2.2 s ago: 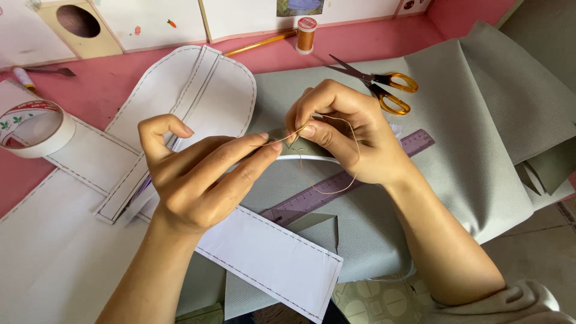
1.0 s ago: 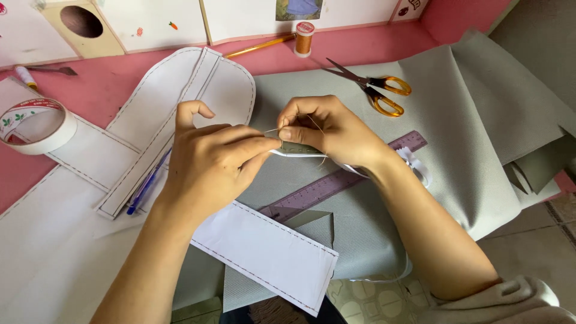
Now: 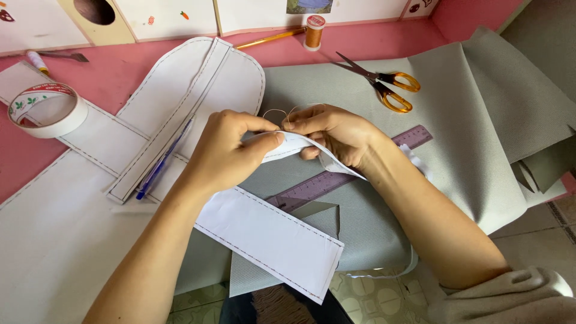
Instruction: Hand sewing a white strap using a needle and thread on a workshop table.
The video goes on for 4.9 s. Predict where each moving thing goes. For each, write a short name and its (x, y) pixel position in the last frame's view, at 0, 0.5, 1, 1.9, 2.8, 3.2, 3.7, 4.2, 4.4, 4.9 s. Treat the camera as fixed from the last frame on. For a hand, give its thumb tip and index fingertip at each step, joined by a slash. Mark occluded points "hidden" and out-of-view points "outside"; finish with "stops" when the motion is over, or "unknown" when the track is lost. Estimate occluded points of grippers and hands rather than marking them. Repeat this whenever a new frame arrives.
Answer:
white strap with grey backing: (292, 142) (293, 149) (286, 137) (275, 138) (243, 92) (261, 109) (268, 116) stops
sewing needle with thread: (283, 128) (292, 125) (277, 122) (272, 125) (290, 101) (285, 105) (273, 119) stops
left hand: (279, 139)/(285, 144) (281, 150)/(286, 145) (268, 136)/(273, 137) (268, 131)/(272, 139) (224, 97)/(227, 99) (242, 116)/(248, 115) (259, 120)/(265, 116) (256, 124)/(262, 118) stops
right hand: (283, 130)/(277, 132) (291, 124)/(291, 126) (280, 123)/(281, 131) (275, 121)/(273, 126) (296, 99)/(291, 103) (296, 116)/(287, 111) (280, 124)/(272, 128) stops

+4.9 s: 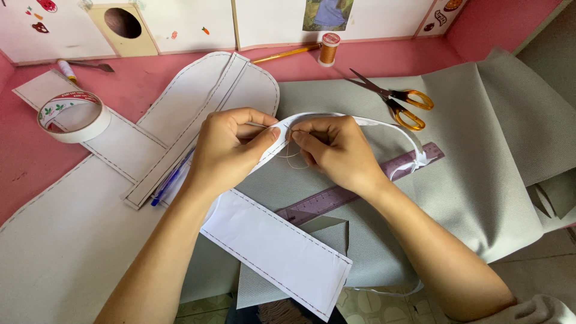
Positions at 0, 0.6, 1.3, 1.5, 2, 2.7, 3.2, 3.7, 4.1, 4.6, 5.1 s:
white strap with grey backing: (283, 132) (292, 121) (282, 112) (291, 121) (296, 150) (301, 167) (286, 152) (282, 146) stops
sewing needle with thread: (291, 134) (282, 123) (320, 101) (331, 94) (357, 79) (379, 71) (292, 139) (288, 147) stops
left hand: (274, 137)/(279, 130) (260, 125)/(276, 129) (250, 109)/(259, 118) (265, 116)/(274, 124) (278, 147)/(291, 146) (287, 172)/(293, 165) (275, 155)/(279, 150) (275, 152)/(274, 145) stops
right hand: (299, 137)/(286, 141) (288, 129)/(280, 137) (311, 122)/(300, 112) (301, 121)/(299, 108) (373, 76)/(371, 81) (387, 67)/(379, 74) (301, 148)/(291, 149) (301, 154)/(288, 152) (300, 155)/(286, 153) (302, 155)/(288, 155) (297, 151)/(283, 153)

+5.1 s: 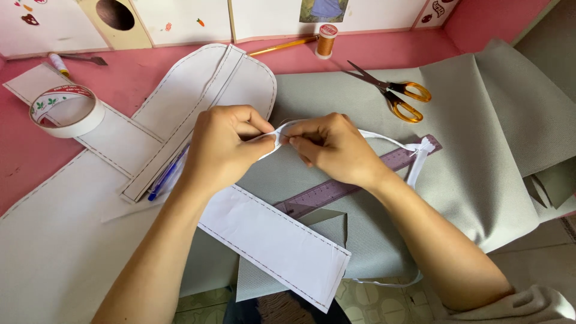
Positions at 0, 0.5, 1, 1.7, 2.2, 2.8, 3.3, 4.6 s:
white strap with grey backing: (278, 135) (289, 113) (294, 122) (303, 128) (302, 130) (309, 136) (291, 136) (277, 146)
sewing needle with thread: (283, 137) (295, 119) (311, 96) (300, 118) (297, 122) (297, 127) (290, 128) hidden
left hand: (274, 142)/(274, 136) (264, 114)/(271, 128) (276, 117)/(280, 133) (285, 125)/(288, 136) (283, 122)/(286, 137) (280, 128)/(284, 130) (280, 135)/(281, 129) (282, 132)/(282, 136)
right hand: (294, 143)/(281, 144) (290, 125)/(285, 136) (327, 104)/(316, 94) (303, 110)/(295, 114) (301, 114)/(294, 116) (297, 117)/(297, 113) (290, 125)/(292, 130) (277, 137)/(279, 141)

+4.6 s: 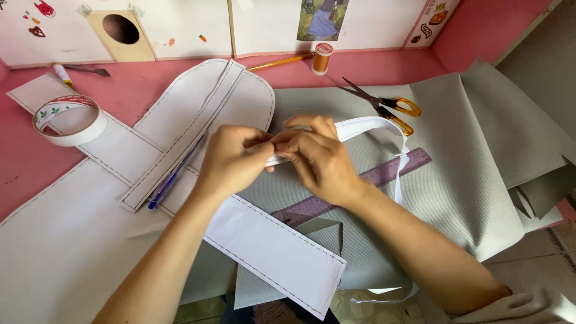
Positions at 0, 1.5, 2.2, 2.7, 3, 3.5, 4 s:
white strap with grey backing: (277, 158) (273, 121) (277, 128) (292, 148) (298, 150) (290, 151) (281, 147)
sewing needle with thread: hidden (295, 111) (294, 122) (317, 133) (317, 133) (321, 129) (293, 130)
left hand: (282, 145)/(282, 149) (256, 123)/(260, 119) (268, 133)/(274, 130) (276, 161)/(290, 139) (284, 158)/(279, 160) (275, 164)/(281, 128) (273, 154)/(272, 145)
right hand: (278, 150)/(279, 154) (307, 117)/(295, 113) (297, 125)/(291, 122) (307, 140)/(307, 138) (302, 139)/(305, 140) (305, 135)/(307, 132) (298, 142)/(295, 133)

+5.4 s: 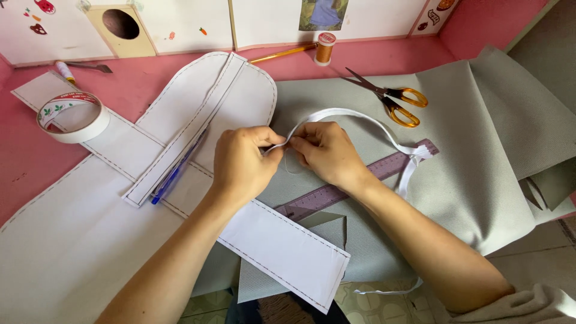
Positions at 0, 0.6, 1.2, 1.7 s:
white strap with grey backing: (288, 140) (291, 137) (291, 141) (318, 166)
sewing needle with thread: (289, 140) (288, 127) (294, 126) (352, 76)
left hand: (280, 149)/(284, 140) (278, 137)/(287, 136) (277, 135)/(283, 142) (307, 168)/(310, 167)
right hand: (293, 141)/(289, 147) (292, 139)/(289, 149) (297, 133)/(295, 137) (363, 75)/(354, 83)

